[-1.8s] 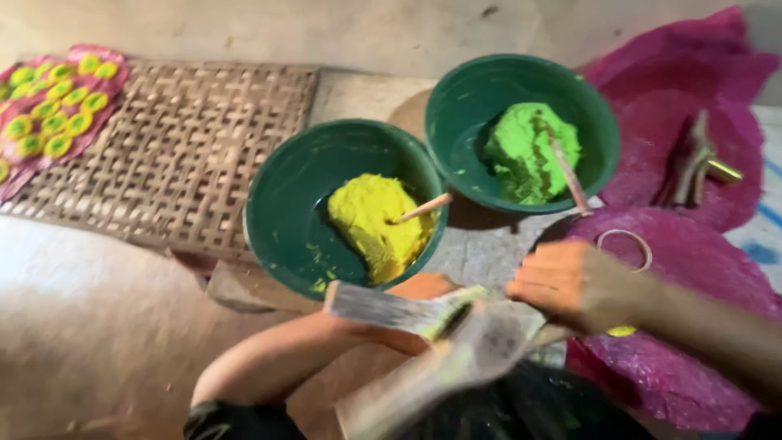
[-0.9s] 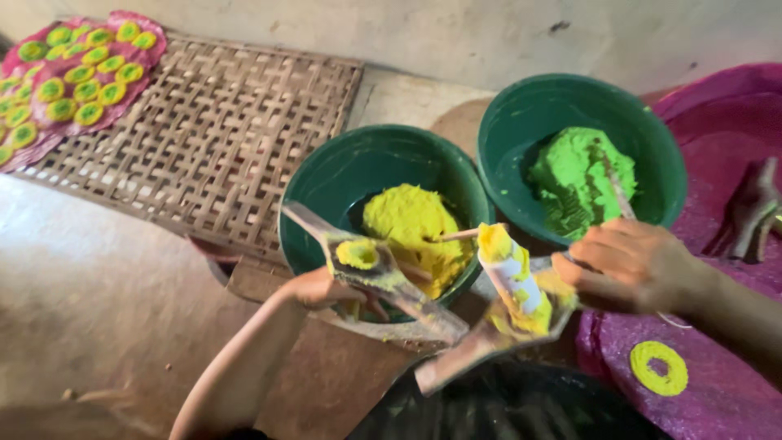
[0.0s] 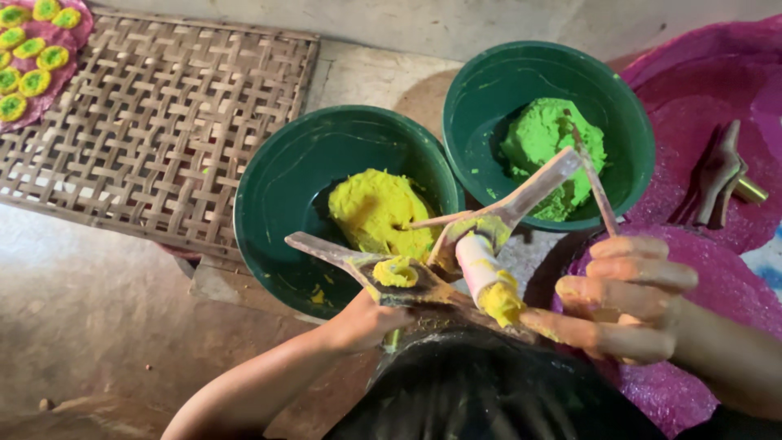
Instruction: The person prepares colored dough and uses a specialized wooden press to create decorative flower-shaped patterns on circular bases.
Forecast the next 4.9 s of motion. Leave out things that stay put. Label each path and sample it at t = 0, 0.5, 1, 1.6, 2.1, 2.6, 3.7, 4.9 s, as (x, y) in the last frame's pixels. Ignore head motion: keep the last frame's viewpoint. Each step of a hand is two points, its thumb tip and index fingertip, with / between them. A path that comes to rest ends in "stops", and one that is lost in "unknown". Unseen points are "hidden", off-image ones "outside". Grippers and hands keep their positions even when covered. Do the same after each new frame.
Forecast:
wooden press half with brass barrel: (398, 281) (393, 276) (387, 276) (378, 274) (343, 308) (333, 298) (291, 283) (328, 249)
wooden press plunger with white peg: (477, 241) (471, 240) (464, 238) (446, 232) (380, 240) (355, 225) (289, 211) (358, 192)
wooden spatula with yellow dough: (434, 221) (434, 221) (434, 221) (434, 221) (434, 221) (423, 217) (404, 259) (391, 235)
left hand: (413, 317)/(431, 299) (405, 312)/(429, 286) (406, 313)/(425, 290) (401, 300)/(413, 285) (356, 262)/(336, 235) (340, 259)/(326, 234) (319, 254)/(283, 235) (346, 242)/(340, 206)
right hand: (549, 283)/(526, 316) (535, 293)/(521, 318) (521, 295)/(517, 290) (516, 302)/(522, 297) (503, 292)/(499, 279) (448, 232)/(437, 203) (425, 264)/(407, 258) (476, 234)/(457, 222)

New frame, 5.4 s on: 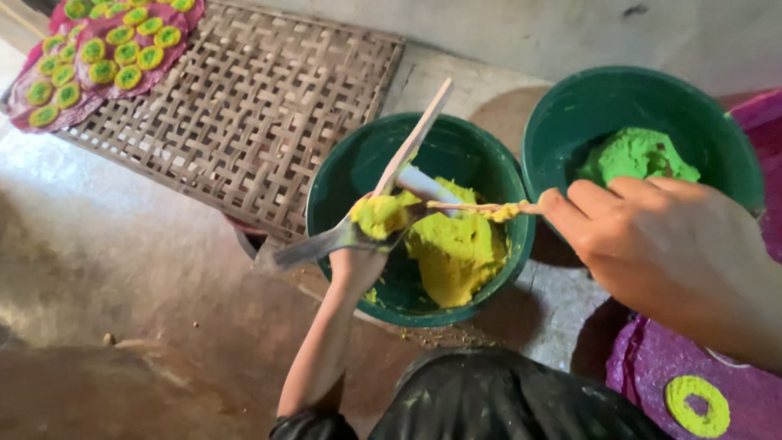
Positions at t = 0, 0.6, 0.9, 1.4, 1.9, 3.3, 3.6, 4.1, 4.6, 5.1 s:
wooden press half with brass barrel: (373, 229) (380, 238) (403, 239) (370, 204) (386, 181) (464, 294) (541, 326) (636, 379) outside outside
wooden press plunger with white peg: (401, 169) (410, 184) (448, 186) (386, 127) (388, 109) (562, 241) (756, 382) (736, 426) outside outside
wooden spatula with yellow dough: (483, 209) (467, 219) (479, 221) (431, 222) (451, 224) (506, 237) stops
round tray with pink mesh: (703, 385) (703, 385) (703, 385) (703, 385) (703, 385) (703, 385) (703, 385) (703, 385) (738, 407) (761, 408)
left hand: (402, 213)/(396, 192) (404, 237)/(390, 198) (428, 236)/(423, 198) (391, 193)/(367, 165) (396, 194)/(370, 150) (469, 322)/(489, 301) (561, 370)/(573, 331) (664, 429)/(697, 386) (634, 292)/(603, 270) (568, 209)/(564, 206)
right hand: (573, 228)/(543, 215) (568, 228)/(538, 205) (456, 244)/(454, 234) (450, 248)/(432, 209) (471, 244)/(459, 219) (616, 259)/(575, 162) (714, 399)/(781, 352) outside outside outside

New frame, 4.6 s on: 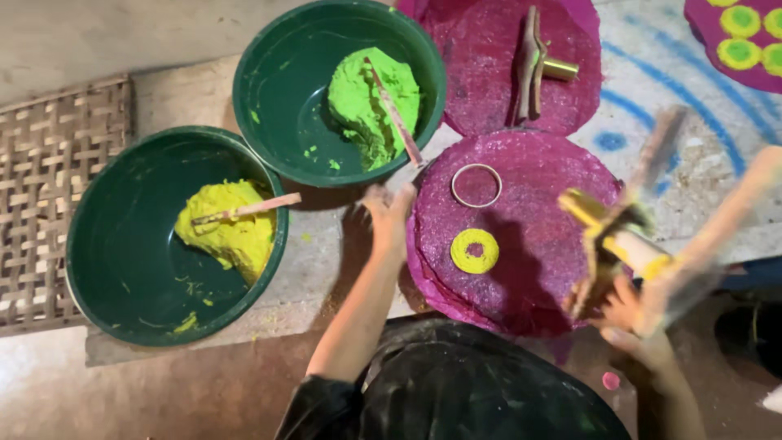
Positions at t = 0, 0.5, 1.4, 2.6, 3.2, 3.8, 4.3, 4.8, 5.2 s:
wooden press half with brass barrel: (611, 232) (659, 249) (617, 238) (475, 226) (464, 225) (452, 221) (590, 215) (619, 229) (613, 228)
wooden press plunger with white peg: (678, 279) (719, 299) (675, 288) (509, 198) (490, 202) (478, 208) (653, 227) (686, 246) (679, 244)
thin pale ring mold: (477, 186) (477, 186) (465, 216) (445, 225) (445, 225) (445, 225) (467, 233) (473, 171) (461, 195)
round tray with pink mesh: (516, 232) (523, 224) (523, 224) (523, 224) (523, 224) (523, 224) (523, 224) (523, 226) (527, 219)
left hand: (406, 190)/(387, 185) (338, 151)/(341, 149) (456, 245)/(460, 236) (383, 153)/(406, 133) (392, 158)/(403, 153) (383, 151)/(400, 150) (464, 264)/(468, 196) (440, 177)/(428, 139) (453, 222)/(455, 212)
right hand: (607, 333)/(594, 273) (639, 337)/(631, 284) (607, 334)/(597, 277) (555, 216)/(558, 225) (514, 214)/(525, 253) (506, 222)/(517, 264) (688, 260)/(607, 258) (713, 292)/(610, 275) (700, 286)/(602, 270)

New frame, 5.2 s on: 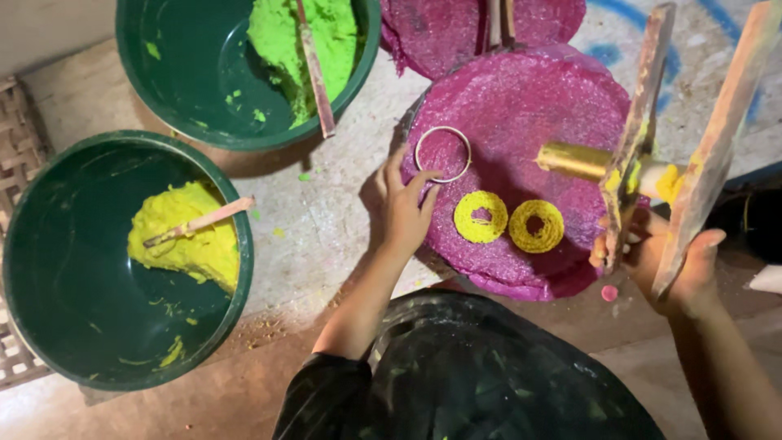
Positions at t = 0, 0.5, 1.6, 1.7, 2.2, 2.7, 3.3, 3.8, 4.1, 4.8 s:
wooden press half with brass barrel: (621, 175) (518, 178) (427, 149) (418, 151) (481, 166) (613, 167) (621, 185) stops
wooden press plunger with white peg: (699, 186) (567, 171) (458, 131) (445, 135) (523, 146) (667, 178) (672, 198) stops
thin pale ring mold: (442, 154) (437, 178) (437, 178) (437, 178) (437, 178) (442, 182) (442, 181) (445, 181) (444, 179) (446, 161)
left hand: (438, 188)/(439, 176) (439, 187)/(409, 137) (343, 90)/(366, 88) (328, 90)/(352, 89) (408, 123)/(430, 113) (454, 196)/(460, 185) (451, 208)/(466, 190) (447, 203)/(458, 184) (453, 198)/(462, 174) (449, 195)/(438, 131)
right hand: (729, 236)/(608, 221) (619, 214)/(553, 229) (487, 140)/(504, 169) (475, 142)/(488, 171) (562, 161)/(563, 209) (703, 223)/(607, 215) (703, 244)/(608, 224) (693, 249)/(602, 232) stops

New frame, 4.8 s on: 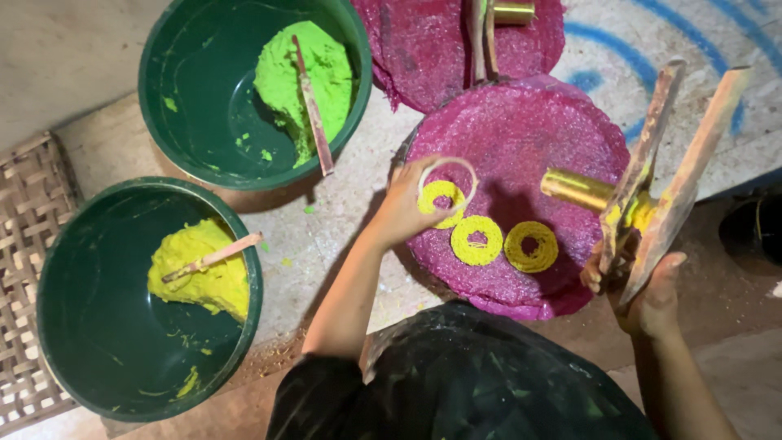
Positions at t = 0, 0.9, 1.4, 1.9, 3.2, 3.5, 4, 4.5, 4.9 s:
wooden press half with brass barrel: (621, 204) (444, 144) (448, 133) (458, 145) (433, 317) (458, 373) (175, 391) (96, 351) (100, 344)
wooden press plunger with white peg: (670, 218) (461, 117) (469, 114) (479, 129) (526, 354) (511, 397) (296, 284) (50, 299) (56, 293)
wooden spatula with yellow dough: (213, 258) (213, 258) (213, 258) (213, 258) (213, 258) (213, 258) (213, 258) (190, 233) (217, 226)
thin pale ring mold: (447, 186) (452, 156) (452, 156) (452, 156) (452, 156) (452, 156) (452, 156) hidden hidden
left hand: (451, 218)/(438, 158) (343, 80)/(379, 87) (367, 83)/(391, 91) (374, 89)/(402, 90) (497, 344)/(512, 317) (445, 372)/(471, 342) (192, 410)/(228, 369) (118, 332)/(76, 329) (113, 317)/(76, 317)
right hand: (691, 260)/(605, 248) (491, 124)/(520, 163) (496, 119)/(513, 129) (512, 131)/(518, 140) (577, 361)/(585, 296) (549, 419)/(535, 354) (316, 204)/(301, 223) (212, 218)/(204, 200) (197, 262)/(202, 253)

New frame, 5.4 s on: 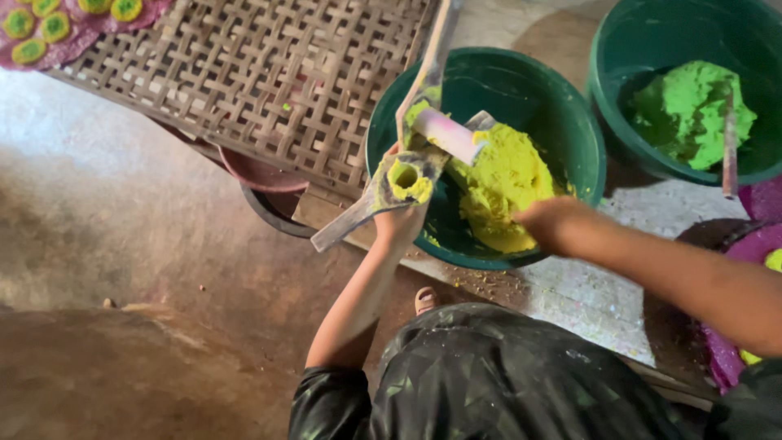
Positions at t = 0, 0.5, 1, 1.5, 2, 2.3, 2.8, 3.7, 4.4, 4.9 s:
wooden press half with brass barrel: (406, 180) (438, 187) (435, 178) (430, 173) (468, 206) (448, 204) (445, 200) (422, 166) (403, 131) (531, 234)
wooden press plunger with white peg: (424, 112) (470, 128) (459, 122) (456, 119) (518, 158) (505, 156) (487, 146) (447, 89) (421, 71) (740, 231)
wooden spatula with yellow dough: (546, 179) (582, 185) (524, 216) (569, 250) (531, 189) (543, 207) (526, 202) (485, 198) (546, 185) (609, 160)
left hand: (432, 174)/(412, 144) (457, 188)/(446, 146) (445, 178)/(432, 137) (444, 171)/(436, 133) (494, 207)/(487, 160) (482, 221)/(476, 178) (475, 200)/(476, 173) (439, 166)/(426, 139) (424, 143)/(398, 95) (556, 270)/(577, 235)
right hand: (533, 223)/(527, 222) (647, 198)/(619, 193) (539, 221)/(529, 217) (594, 255)/(564, 245) (564, 197)/(563, 195) (591, 224)/(571, 212) (563, 216)/(557, 208) (509, 225)/(489, 187) (562, 207)/(552, 186) (716, 222)/(758, 137)

